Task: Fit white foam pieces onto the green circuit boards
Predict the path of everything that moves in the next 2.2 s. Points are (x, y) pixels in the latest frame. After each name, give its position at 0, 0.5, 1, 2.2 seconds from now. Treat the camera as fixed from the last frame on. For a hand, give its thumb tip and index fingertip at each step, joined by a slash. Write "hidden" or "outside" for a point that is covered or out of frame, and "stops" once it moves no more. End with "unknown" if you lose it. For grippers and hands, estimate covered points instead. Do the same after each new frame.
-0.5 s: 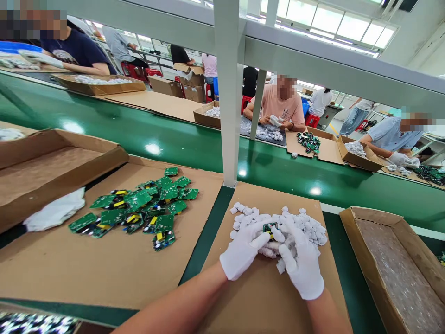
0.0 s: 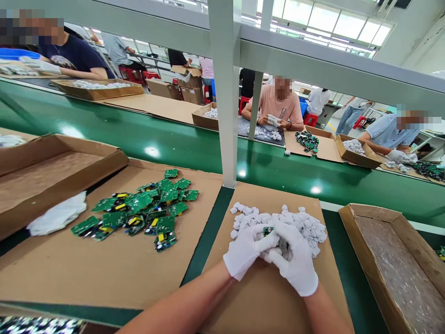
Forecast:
left hand: (280, 235)/(282, 235) (278, 235)/(283, 243) (275, 232)/(283, 231) (277, 236)/(278, 243)
right hand: (272, 246)/(273, 227) (276, 240)/(273, 223) (275, 241)/(274, 223) (269, 245)/(266, 234)

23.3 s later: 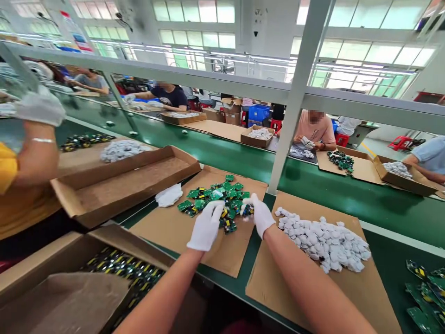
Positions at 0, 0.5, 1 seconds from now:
right hand: (244, 200)/(236, 210) (288, 233)/(272, 221) (440, 317)/outside

